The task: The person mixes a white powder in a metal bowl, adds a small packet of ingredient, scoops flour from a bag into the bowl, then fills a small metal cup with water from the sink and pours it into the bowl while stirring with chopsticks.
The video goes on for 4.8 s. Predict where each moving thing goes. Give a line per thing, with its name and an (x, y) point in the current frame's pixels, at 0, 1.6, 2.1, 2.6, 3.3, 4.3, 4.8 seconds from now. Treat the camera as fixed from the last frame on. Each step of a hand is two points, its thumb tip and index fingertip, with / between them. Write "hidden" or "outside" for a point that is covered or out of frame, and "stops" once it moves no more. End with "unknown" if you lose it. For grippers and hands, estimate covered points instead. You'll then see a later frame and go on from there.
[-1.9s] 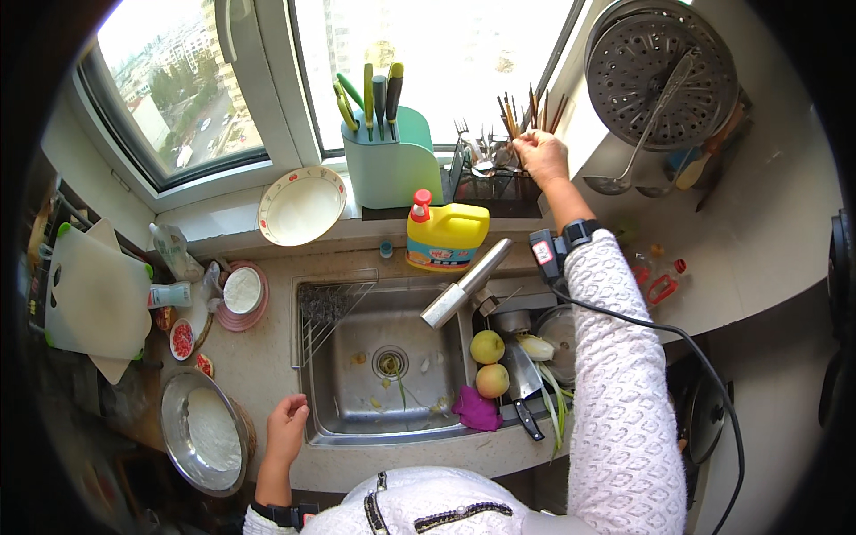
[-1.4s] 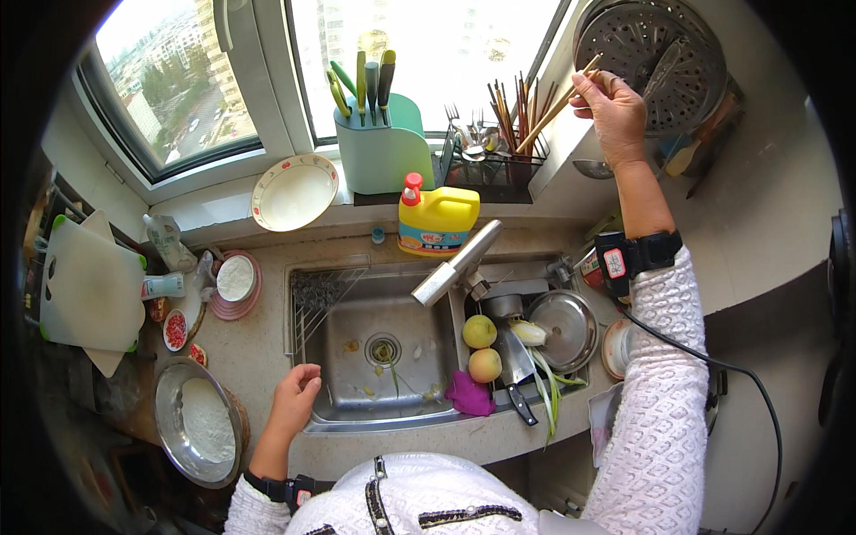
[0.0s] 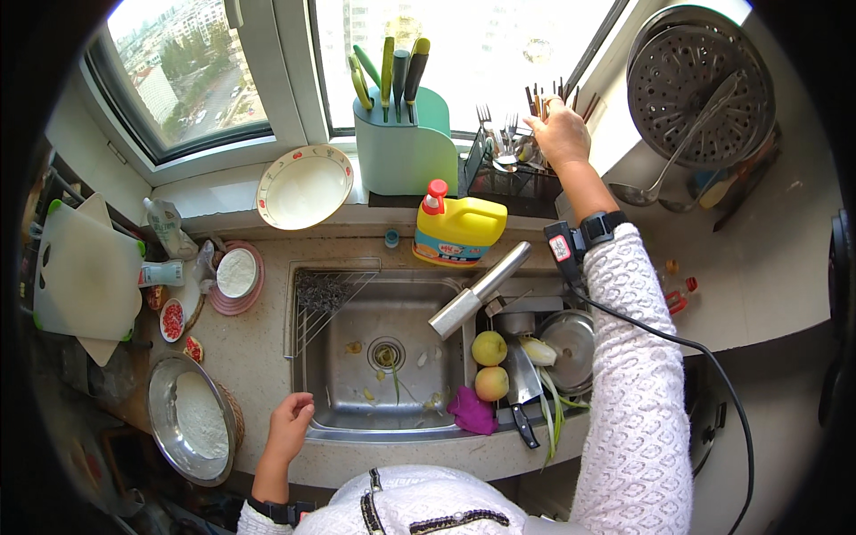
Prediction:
pair of dark brown chopsticks: (546, 110) hidden (514, 455) (614, 363) (591, 322) (560, 344) (568, 347)
small metal cup: (515, 322) (515, 322) (515, 322) (515, 322) (528, 327) (531, 311) (537, 320)
left hand: (311, 408)/(311, 399) (344, 400)/(349, 380) (516, 462)/(513, 465) (549, 352)/(543, 357) (521, 320)/(517, 317) (525, 334)/(522, 329) (529, 322)/(507, 315)

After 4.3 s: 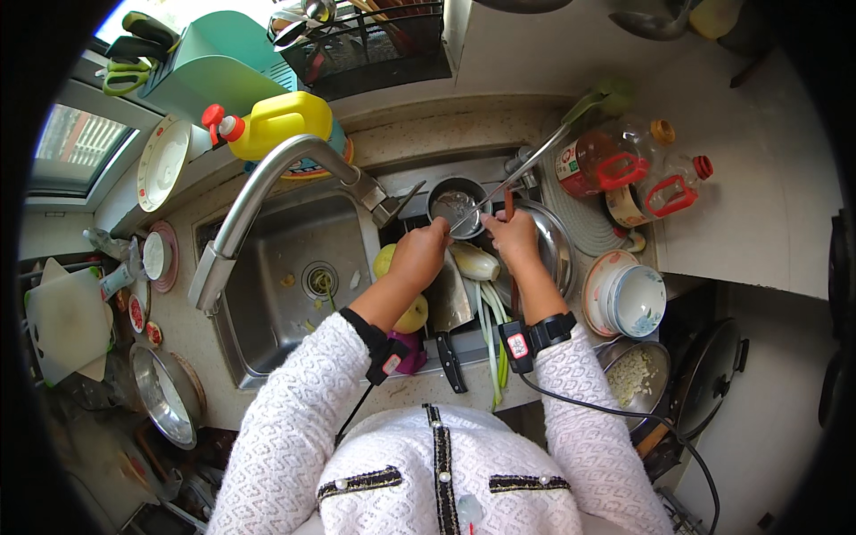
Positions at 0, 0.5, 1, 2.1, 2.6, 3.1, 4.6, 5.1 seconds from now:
pair of dark brown chopsticks: (511, 247) (516, 254) (524, 187) (556, 232) (558, 226) (560, 232) (562, 232) (553, 208)
small metal cup: (459, 207) (466, 219) (460, 217) (467, 223) stops
left hand: (448, 241)/(443, 234) (436, 227)/(421, 217) (433, 229)/(432, 217) (437, 237)/(438, 225) (436, 243)/(440, 236) (437, 244)/(443, 234) (437, 240)/(441, 245) (438, 241)/(442, 245)
right hand: (486, 217)/(496, 220) (493, 227)/(500, 228) (516, 193)/(528, 190) (501, 188)/(525, 178) stops

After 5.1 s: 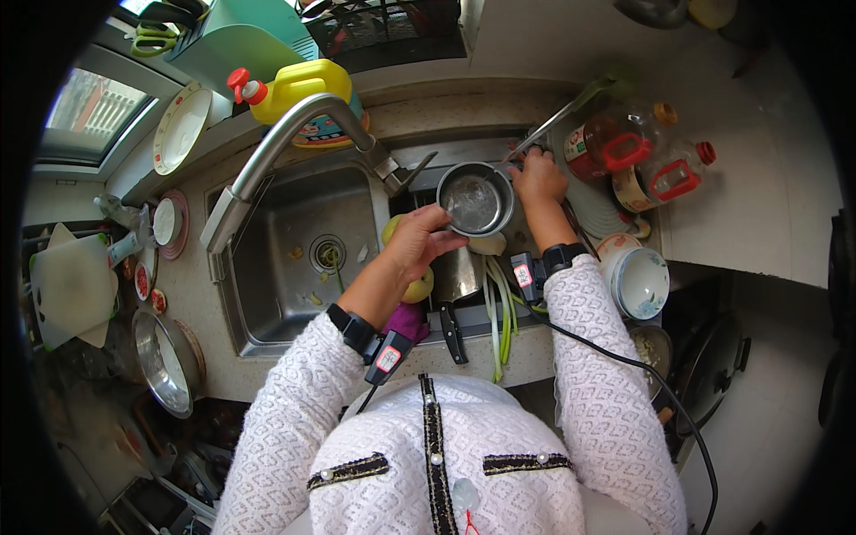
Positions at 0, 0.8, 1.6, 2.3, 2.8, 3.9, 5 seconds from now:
pair of dark brown chopsticks: (561, 190) (549, 156) (386, 321) (172, 367) (155, 350) (169, 368) (172, 345)
small metal cup: (475, 199) (463, 209) (278, 349) (169, 412) (154, 402) (142, 373) (144, 365)
slim chrome tap's handle: (531, 157) (537, 156) (451, 245) hidden hidden hidden hidden
left hand: (447, 210)/(451, 215) (433, 222)/(438, 223) (253, 364)/(261, 361) (167, 430)/(173, 420) (154, 421)/(158, 412) (140, 382)/(145, 377) (140, 377)/(144, 375)

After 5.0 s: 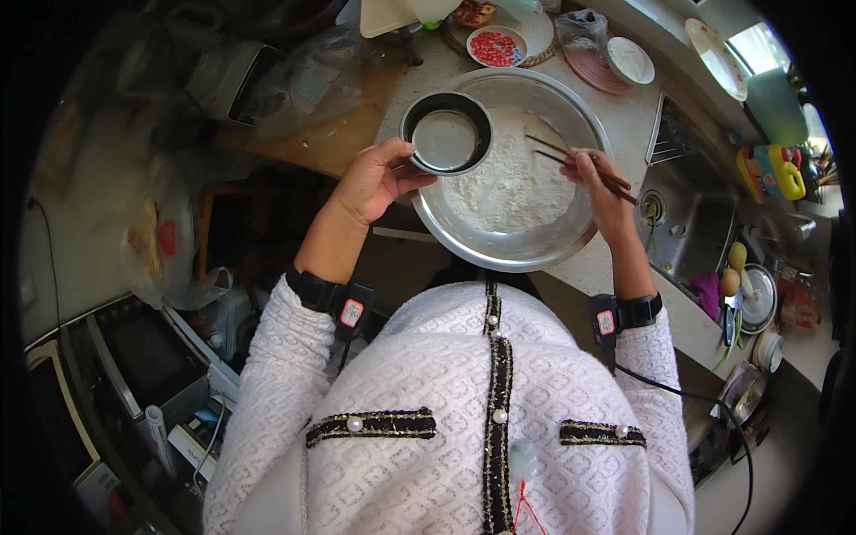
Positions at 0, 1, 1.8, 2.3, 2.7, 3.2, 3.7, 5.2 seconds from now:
pair of dark brown chopsticks: (580, 166) (564, 210) (561, 193) (559, 195) (611, 169) (553, 193) (529, 222) (554, 256)
small metal cup: (447, 134) (458, 144) (452, 116) (446, 124) (445, 133) (415, 127) (355, 131) (349, 134)
left hand: (405, 144)/(415, 147) (424, 151)/(431, 139) (414, 127)/(422, 122) (405, 134)/(413, 139) (404, 141)/(410, 147) (377, 144)/(391, 140) (341, 150)/(346, 147) (430, 18)/(408, 9)
right hand: (581, 155)/(570, 153) (554, 195)/(544, 198) (545, 177)/(537, 181) (548, 181)/(540, 189) (601, 162)/(594, 163) (543, 202)/(544, 190) (543, 238)/(533, 229) (387, 197)/(402, 182)

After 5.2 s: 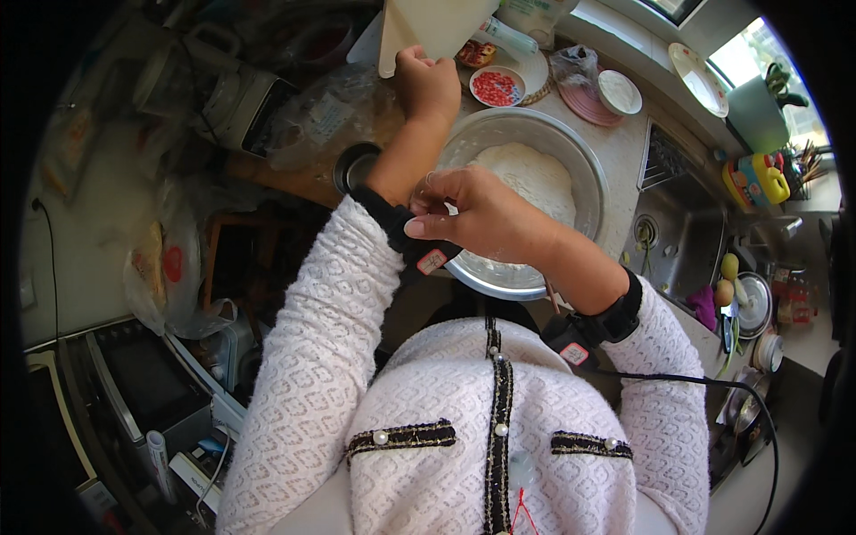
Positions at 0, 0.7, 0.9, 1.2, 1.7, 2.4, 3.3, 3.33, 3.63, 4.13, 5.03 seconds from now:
pair of dark brown chopsticks: (551, 292) (551, 292) (551, 292) (551, 292) (551, 292) (537, 251) (562, 180) (557, 182) (548, 190) (569, 211) (557, 180)
small metal cup: (358, 169) (358, 169) (358, 169) (358, 169) (358, 169) (360, 172) (391, 175) (396, 174) (424, 162) (448, 165) (438, 159)
left hand: (442, 60)/(420, 51) (585, 174)/(571, 166) (621, 245)/(610, 233) (626, 249)/(622, 228) (627, 244)/(621, 216) (351, 186)/(352, 194) (361, 188)/(365, 190) (365, 187)/(368, 188) (396, 173)/(392, 177) (424, 172)/(417, 178) (415, 167)/(403, 173)
right hand: (413, 229)/(425, 216) (564, 88)/(557, 104) (570, 86)/(567, 102) (596, 78)/(594, 94) (625, 86)/(608, 90) (547, 273)/(537, 265) (559, 175)/(550, 176) (548, 180)/(539, 182) (536, 186)/(527, 192) (549, 210)/(540, 213) (520, 178)/(517, 189)

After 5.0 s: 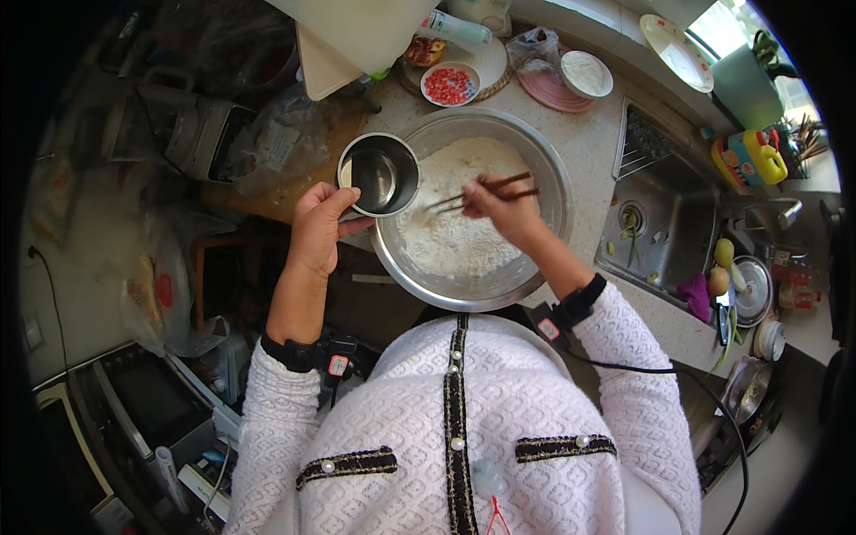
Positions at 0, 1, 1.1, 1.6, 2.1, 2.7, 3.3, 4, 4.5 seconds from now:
pair of dark brown chopsticks: (481, 195) (556, 198) (569, 204) (536, 279) (559, 228) (543, 271) (539, 197) (535, 255) (547, 176)
small metal cup: (379, 175) (396, 209) (406, 213) (463, 227) (469, 209) (435, 196) (425, 194) (412, 192) (399, 190)
left hand: (354, 188)/(344, 196) (373, 213)/(361, 220) (383, 215)/(369, 222) (440, 217)/(422, 220) (438, 199)/(420, 203) (403, 193)/(391, 201) (392, 201)/(384, 209) (391, 192)/(382, 198) (391, 186)/(379, 192)
right hand: (470, 184)/(469, 195) (546, 188)/(544, 192) (552, 193)/(553, 194) (517, 259)/(518, 262) (538, 210)/(542, 209) (524, 254)/(521, 256) (527, 193)/(532, 191) (530, 243)/(528, 250) (549, 166)/(550, 170)

